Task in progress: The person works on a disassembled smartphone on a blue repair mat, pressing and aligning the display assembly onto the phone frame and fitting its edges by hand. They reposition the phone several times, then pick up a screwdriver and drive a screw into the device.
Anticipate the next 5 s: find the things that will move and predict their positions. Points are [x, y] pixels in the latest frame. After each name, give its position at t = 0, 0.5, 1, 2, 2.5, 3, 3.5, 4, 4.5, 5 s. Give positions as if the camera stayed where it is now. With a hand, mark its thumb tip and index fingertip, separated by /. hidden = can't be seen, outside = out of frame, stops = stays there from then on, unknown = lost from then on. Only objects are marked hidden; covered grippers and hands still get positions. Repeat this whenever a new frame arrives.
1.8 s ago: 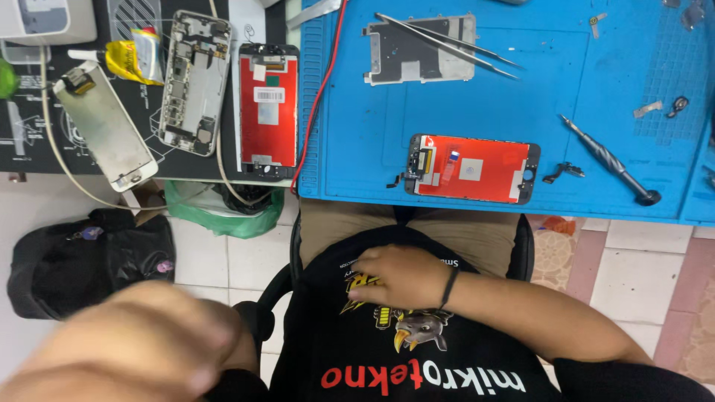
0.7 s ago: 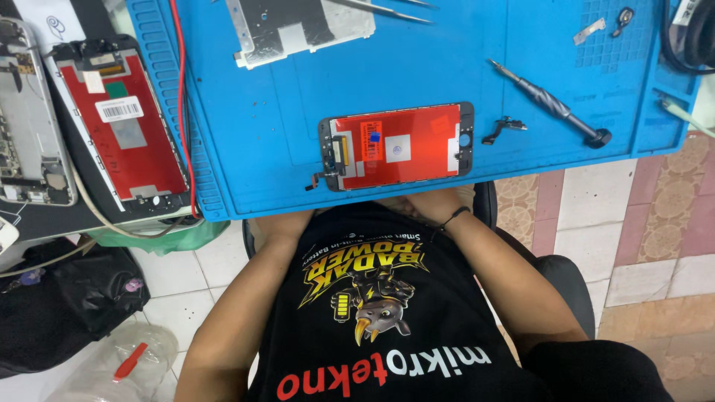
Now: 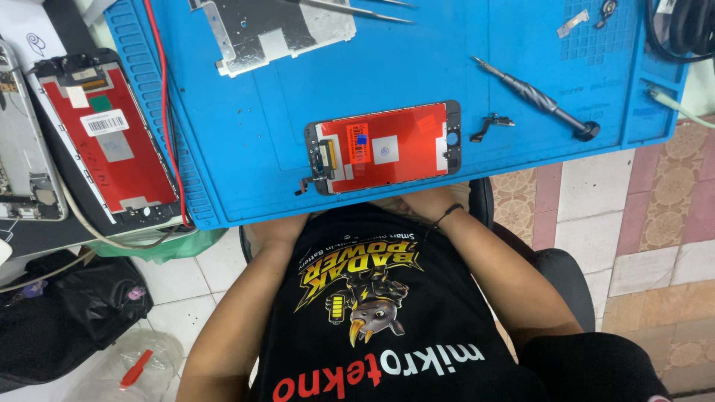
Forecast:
small home button with flex cable: [606, 12] [606, 12] [606, 12] [603, 16] [615, 37] [456, 153] [452, 147] stops
left hand: [318, 176]/[293, 166] [318, 176]/[292, 166] [319, 172]/[293, 157] [318, 172]/[290, 159] [316, 170]/[288, 157] [314, 168]/[280, 151] stops
right hand: [385, 174]/[387, 181] [387, 173]/[390, 181] [620, 121]/[618, 102] [611, 25]/outside [620, 39]/[639, 17] [476, 158]/[467, 137] [461, 146]/[458, 125] [477, 159]/[465, 141] [468, 175]/[454, 143] [465, 169]/[453, 144]

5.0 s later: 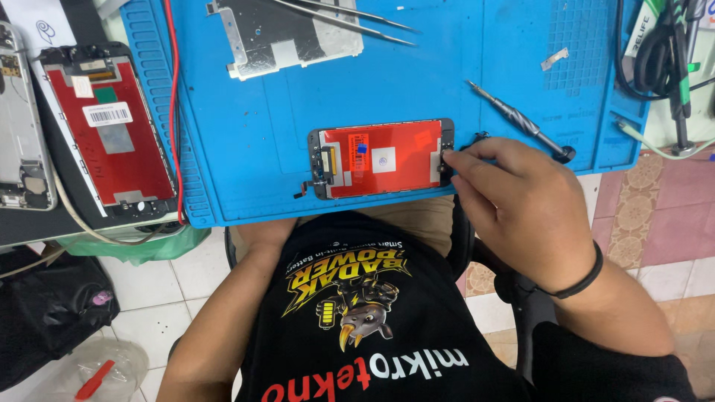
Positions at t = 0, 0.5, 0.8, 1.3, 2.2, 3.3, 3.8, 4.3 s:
black phone display assembly with red backing and orange sticker: [381, 159] [381, 159] [381, 159] [390, 159] [398, 196] [427, 192] [427, 192] [408, 216]
small home button with flex cable: [445, 156] [446, 156] [446, 156] [453, 156] [468, 198] [469, 197] [466, 195] [461, 216]
left hand: [311, 173]/[279, 157] [315, 180]/[286, 162] [395, 298]/[392, 265] [393, 200]/[413, 117] [404, 213]/[450, 146] [372, 230]/[382, 186] [371, 245]/[375, 187] [382, 254]/[406, 181]
right hand: [459, 181]/[449, 157] [470, 174]/[467, 157] [501, 178]/[505, 165] [498, 195]/[495, 183] [469, 198]/[484, 189] [483, 200]/[490, 207] [484, 200]/[487, 195] [471, 216]/[480, 206]

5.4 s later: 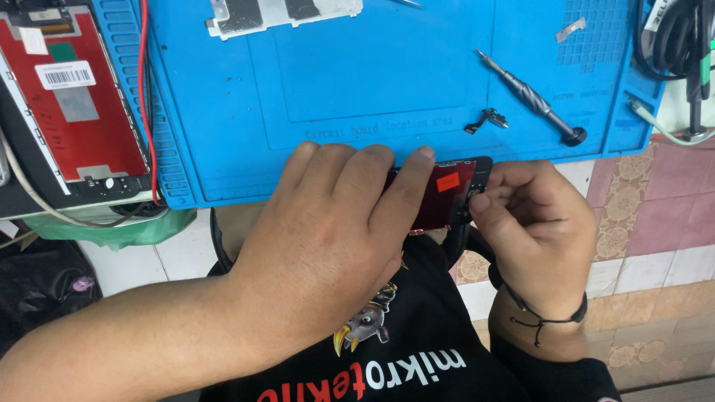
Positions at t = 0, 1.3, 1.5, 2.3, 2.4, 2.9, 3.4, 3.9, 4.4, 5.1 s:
black phone display assembly with red backing and orange sticker: [413, 199] [366, 145] [364, 144] [354, 144] [354, 144] [365, 142] [367, 140] [367, 139] [361, 142] [358, 140]
small home button with flex cable: [475, 197] [434, 137] [433, 137] [425, 138] [425, 138] [434, 142] [440, 138] [439, 138] [432, 140] [429, 139]
left hand: [392, 240]/[422, 155] [362, 187]/[378, 104] [358, 186]/[376, 98] [355, 239]/[332, 152] [373, 248]/[357, 172] [406, 131]/[402, 119] [416, 137]/[405, 110] [413, 136]/[405, 114] [414, 140]/[403, 112] [411, 129]/[402, 112]
right hand: [480, 199]/[490, 184] [505, 190]/[503, 162] [521, 193]/[513, 166] [511, 176]/[518, 153] [487, 171]/[496, 156] [436, 163]/[443, 148] [439, 164]/[443, 152] [430, 164]/[442, 147] [429, 166]/[439, 145] [425, 166]/[444, 150]

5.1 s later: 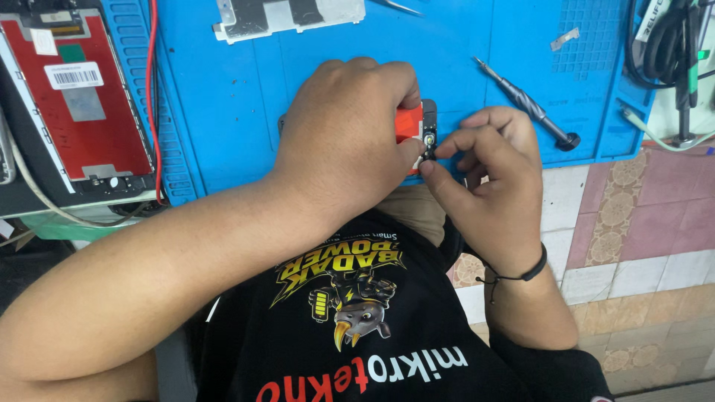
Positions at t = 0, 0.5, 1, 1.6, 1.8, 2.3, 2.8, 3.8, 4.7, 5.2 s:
left hand: [412, 132]/[403, 116] [413, 142]/[404, 115] [409, 142]/[403, 117] [413, 142]/[402, 117] [413, 141]/[402, 115] [412, 142]/[402, 117] [414, 137]/[400, 117] [411, 129]/[411, 86] stops
right hand: [424, 169]/[442, 153] [424, 168]/[439, 151] [428, 167]/[439, 154] [431, 159]/[445, 146] [432, 157]/[444, 139] [442, 152]/[442, 131] [444, 158]/[431, 134] [433, 158]/[447, 147] stops

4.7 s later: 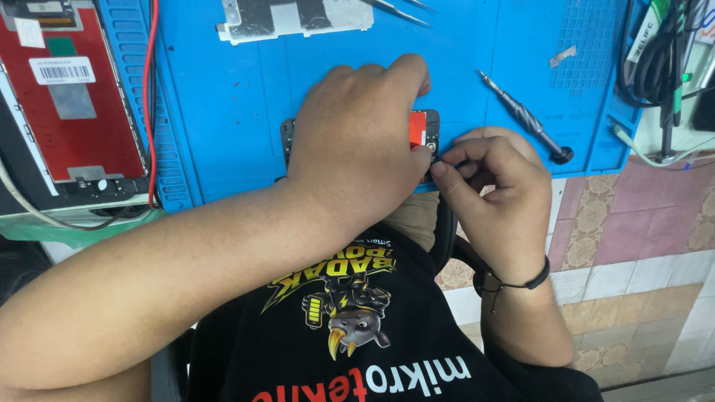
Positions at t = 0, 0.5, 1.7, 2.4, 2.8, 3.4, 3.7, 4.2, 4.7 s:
black phone display assembly with red backing and orange sticker: [361, 152] [361, 151] [357, 148] [358, 150] [358, 150] [358, 150] [358, 151] [364, 150] [376, 153]
left hand: [416, 141]/[418, 93] [414, 135]/[417, 96] [411, 140]/[408, 105] [413, 143]/[413, 99] [412, 139]/[411, 100] [411, 138]/[412, 103] [413, 137]/[412, 103] [396, 152]/[413, 97] [383, 188]/[401, 117]
right hand: [437, 170]/[451, 161] [435, 166]/[451, 159] [438, 165]/[452, 162] [436, 164]/[454, 165] [437, 163]/[454, 165] [437, 164]/[455, 166] [437, 166]/[454, 166] [443, 187]/[457, 166] [462, 200]/[473, 183]

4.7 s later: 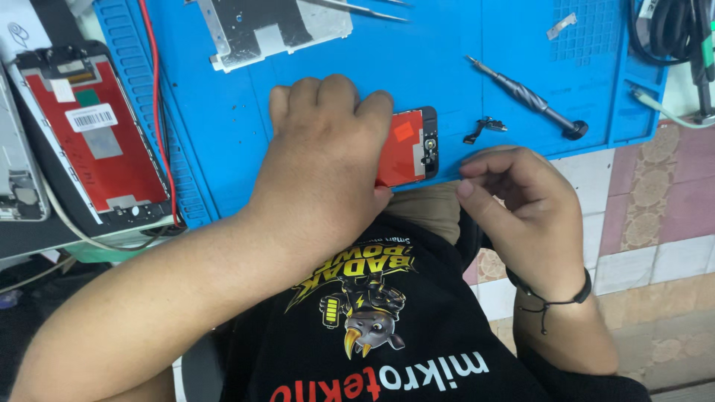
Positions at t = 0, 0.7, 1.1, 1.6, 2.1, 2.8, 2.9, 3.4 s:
black phone display assembly with red backing and orange sticker: [365, 154] [400, 139] [410, 154] [424, 168] [435, 176] [437, 182] [439, 183] [442, 167]
small home button with flex cable: [430, 146] [470, 131] [469, 180] [482, 189] [499, 198] [503, 208] [502, 209] [505, 188]
left hand: [378, 187]/[383, 117] [407, 179]/[405, 73] [419, 183]/[395, 96] [428, 183]/[406, 115] [432, 183]/[437, 130] [434, 190]/[448, 141] [436, 189]/[451, 141] [451, 191]/[432, 114]
right hand: [464, 190]/[473, 171] [441, 204]/[469, 142] [443, 209]/[494, 160] [451, 204]/[505, 170] [464, 210]/[523, 183] [476, 221]/[516, 199] [482, 222]/[517, 202] [477, 213]/[526, 172]

